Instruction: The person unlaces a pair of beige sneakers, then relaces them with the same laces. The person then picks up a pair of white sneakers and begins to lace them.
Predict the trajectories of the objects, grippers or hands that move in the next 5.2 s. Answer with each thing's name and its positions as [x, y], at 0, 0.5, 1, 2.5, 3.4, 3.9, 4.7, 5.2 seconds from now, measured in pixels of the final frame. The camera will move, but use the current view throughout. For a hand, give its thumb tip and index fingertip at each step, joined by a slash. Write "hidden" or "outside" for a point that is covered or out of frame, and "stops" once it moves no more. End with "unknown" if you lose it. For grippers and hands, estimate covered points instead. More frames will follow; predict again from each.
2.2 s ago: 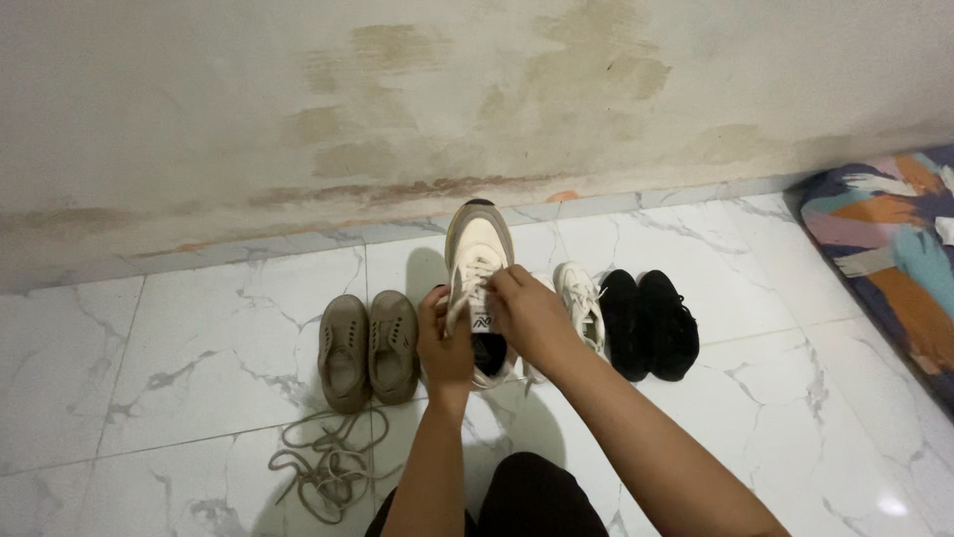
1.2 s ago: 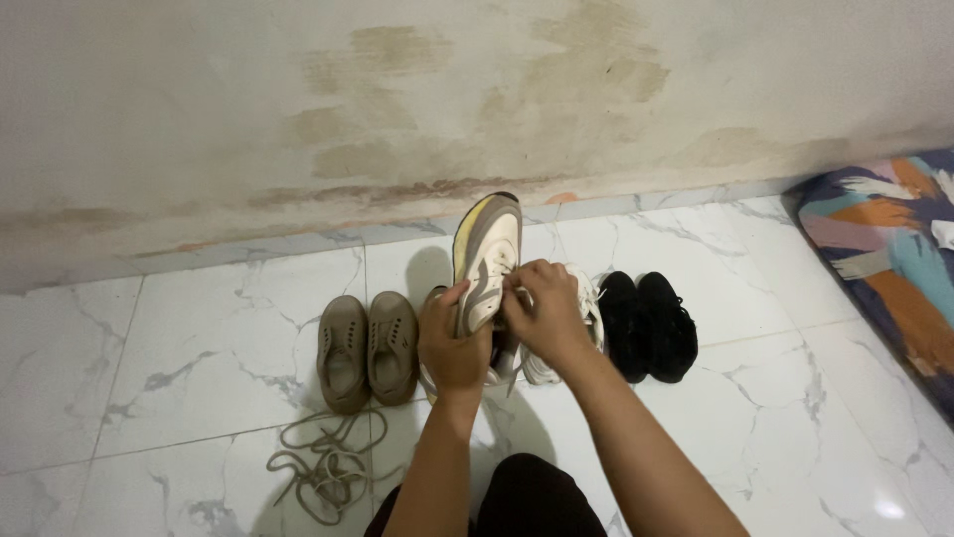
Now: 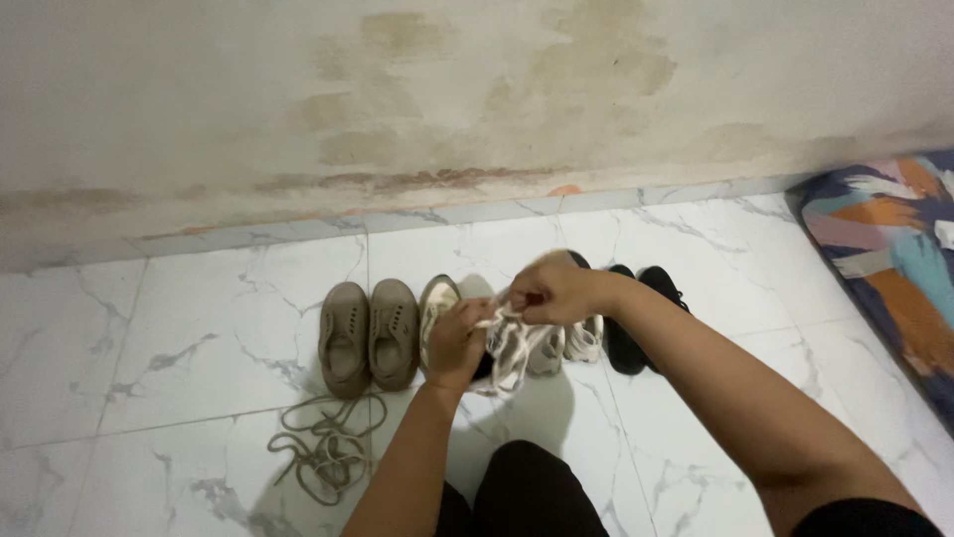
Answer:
cream and grey sneaker with yellow sole: [511, 325] [491, 278] [498, 263] [462, 256] [480, 262] [489, 273] stops
white shoelace: [504, 316] [481, 294] [481, 275] [462, 277] [476, 270] [483, 278] [491, 287] [492, 280]
left hand: [482, 317]/[488, 308] [462, 311]/[472, 298] [458, 295]/[467, 281] [442, 278]/[440, 270] [454, 282]/[445, 277] [458, 290]/[454, 274] [495, 300]/[469, 259] [475, 292]/[474, 255]
right hand: [521, 322]/[525, 316] [484, 301]/[494, 299] [477, 284]/[487, 284] [465, 359]/[467, 370] [495, 272]/[491, 265] [493, 279]/[500, 279] [503, 271]/[505, 277] [515, 287]/[518, 276]

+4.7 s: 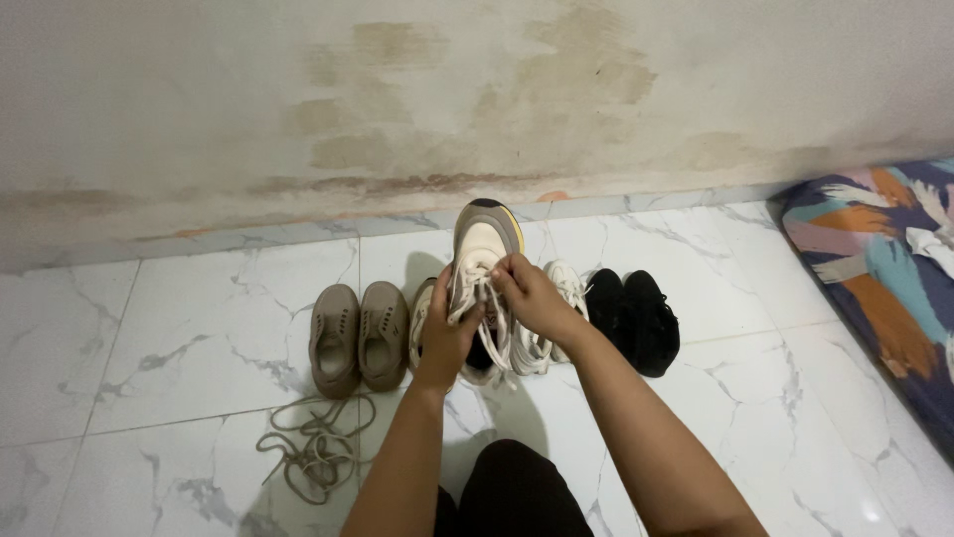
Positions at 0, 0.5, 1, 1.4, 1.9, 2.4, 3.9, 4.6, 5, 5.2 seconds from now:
cream and grey sneaker with yellow sole: [483, 280] [486, 276] [479, 267] [484, 263] [476, 264] [468, 263] [487, 262] [494, 268] stops
white shoelace: [483, 289] [483, 282] [488, 276] [492, 278] [485, 282] [474, 277] [495, 278] [502, 303] [497, 289] [499, 286]
left hand: [487, 302]/[460, 262] [466, 294]/[466, 258] [476, 281]/[447, 246] [481, 284]/[452, 242] [468, 283]/[441, 244] [467, 271]/[440, 243] [481, 282]/[460, 249] [493, 295]/[469, 253] [483, 287]/[467, 252] [496, 285]/[471, 252]
right hand: [494, 274]/[497, 279] [506, 289]/[508, 278] [517, 290]/[526, 272] [506, 278]/[513, 289] [527, 308]/[523, 324] [512, 313]/[513, 334] [512, 278]/[522, 281] [503, 291]/[506, 280] [519, 275]/[514, 284] [504, 291]/[523, 284]

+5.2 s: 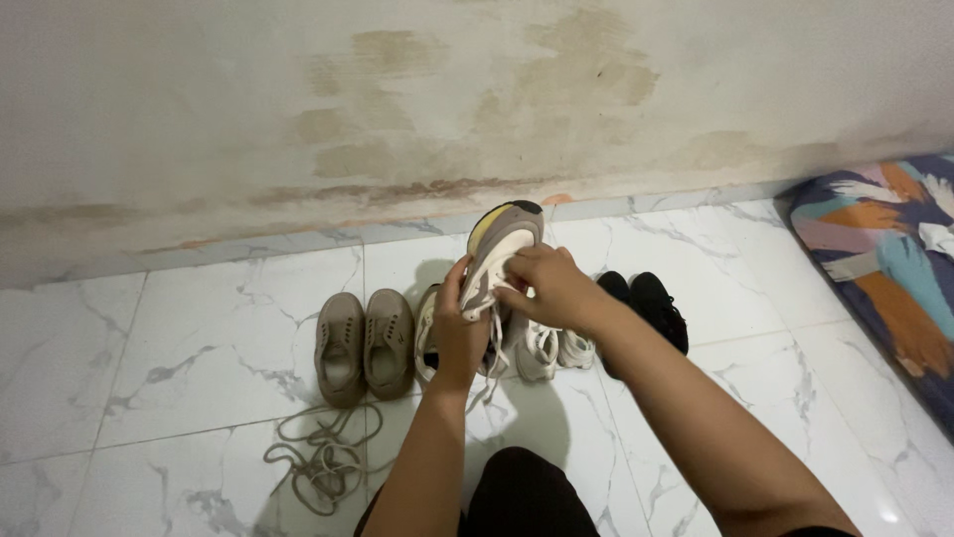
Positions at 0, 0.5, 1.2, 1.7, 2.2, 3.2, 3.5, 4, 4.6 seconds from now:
cream and grey sneaker with yellow sole: [492, 274] [488, 265] [487, 277] [489, 276] [496, 274] [479, 283] [488, 285] [488, 284] [463, 274]
white shoelace: [496, 289] [491, 278] [488, 312] [490, 293] [500, 283] [479, 307] [489, 298] [497, 295] [468, 293]
left hand: [494, 289]/[467, 256] [479, 276]/[458, 247] [491, 293]/[461, 265] [485, 287]/[455, 258] [497, 297]/[466, 262] [476, 306]/[454, 271] [483, 300]/[463, 265] [479, 306]/[460, 263] [456, 279]/[433, 256]
right hand: [502, 294]/[521, 287] [500, 281]/[509, 293] [477, 292]/[479, 309] [490, 351]/[498, 364] [490, 296]/[496, 321] [487, 292]/[496, 293] [507, 293]/[504, 304] [516, 295]/[514, 305] [488, 339]/[497, 348]

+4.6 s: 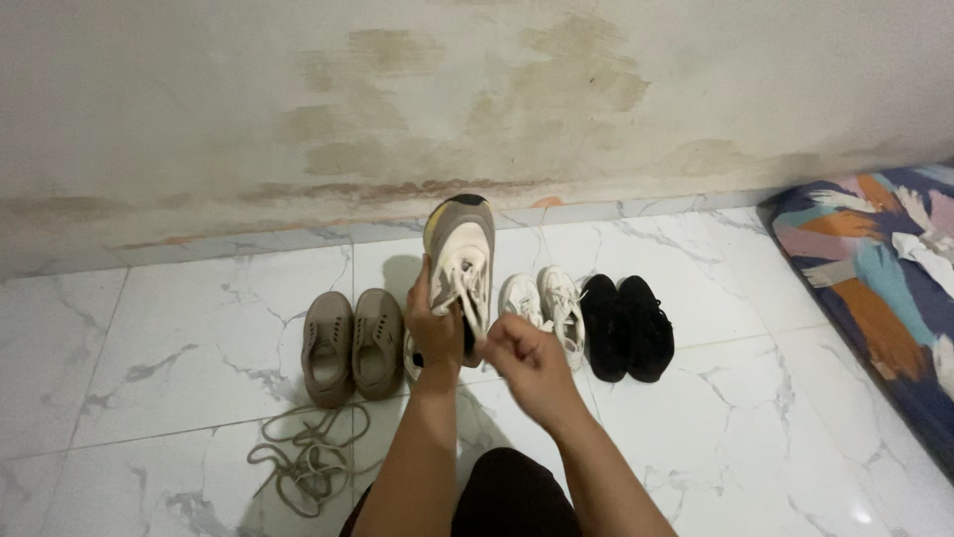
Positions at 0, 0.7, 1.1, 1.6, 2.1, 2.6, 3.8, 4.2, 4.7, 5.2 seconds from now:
cream and grey sneaker with yellow sole: [461, 274] [472, 276] [460, 273] [481, 276] [464, 270] [474, 274] [483, 282] [475, 275] [462, 277] [482, 286]
white shoelace: [467, 294] [478, 296] [461, 304] [478, 290] [463, 306] [476, 284] [478, 300] [473, 291] [474, 302] [504, 344]
left hand: [454, 279]/[431, 256] [461, 292]/[438, 257] [452, 281]/[424, 256] [466, 290]/[445, 255] [454, 287]/[429, 256] [477, 294]/[443, 263] [461, 293]/[466, 283] [458, 285]/[447, 261] [446, 285]/[439, 267] [456, 288]/[450, 272]
right hand: [486, 340]/[495, 349] [495, 298]/[512, 300] [498, 361]/[505, 377] [492, 285]/[511, 296] [481, 356]/[495, 364] [480, 287]/[491, 291] [496, 286]/[491, 292] [496, 290]/[500, 308] [528, 349]/[529, 355] [588, 415]/[582, 425]

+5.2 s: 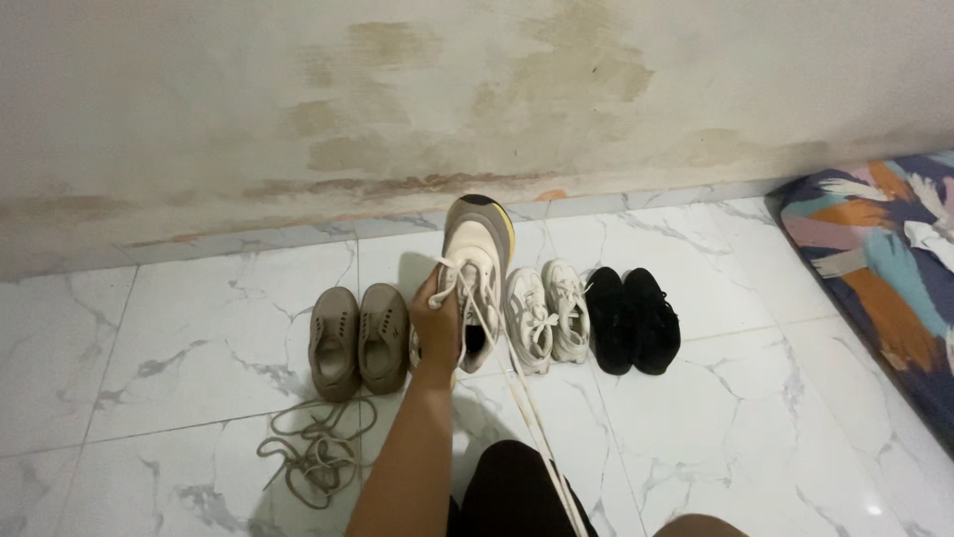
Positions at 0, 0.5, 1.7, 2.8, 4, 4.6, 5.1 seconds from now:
cream and grey sneaker with yellow sole: [475, 277] [478, 262] [459, 267] [444, 290] [479, 333] stops
white shoelace: [495, 331] [466, 274] [463, 279] [579, 351] [494, 429] [501, 426] [366, 422]
left hand: [450, 280]/[444, 264] [469, 282]/[452, 257] [442, 277]/[441, 269] [432, 295]/[422, 279] [446, 406]/[444, 387] [422, 481]/[411, 460] [421, 475]/[417, 461]
right hand: [577, 398]/[572, 410] [477, 277]/[489, 267] [468, 326]/[471, 335] [604, 317]/[605, 323] [495, 375]/[495, 394] [488, 365]/[499, 384] [388, 404]/[388, 393]

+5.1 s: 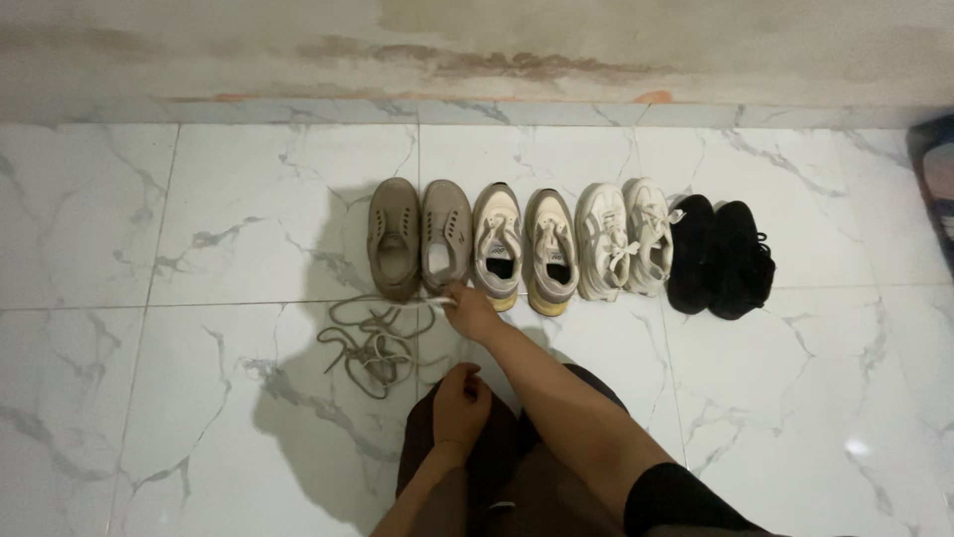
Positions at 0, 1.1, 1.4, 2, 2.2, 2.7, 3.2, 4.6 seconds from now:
white shoelace: [422, 321] [501, 313] [547, 312] [498, 330] [482, 346] [400, 318] [373, 354] [382, 324]
left hand: [481, 382]/[477, 368] [480, 383]/[475, 371] [477, 382]/[473, 373] [476, 383]/[472, 374] [477, 384]/[473, 376] [495, 393]/[482, 381] [496, 401]/[484, 387] [485, 386]/[481, 378]
right hand: [445, 307]/[445, 296] [535, 312]/[543, 308] [570, 314]/[582, 314] [513, 352]/[501, 320] [500, 346]/[492, 338] [398, 363]/[376, 329] [393, 352]/[369, 336] [465, 315]/[463, 294]

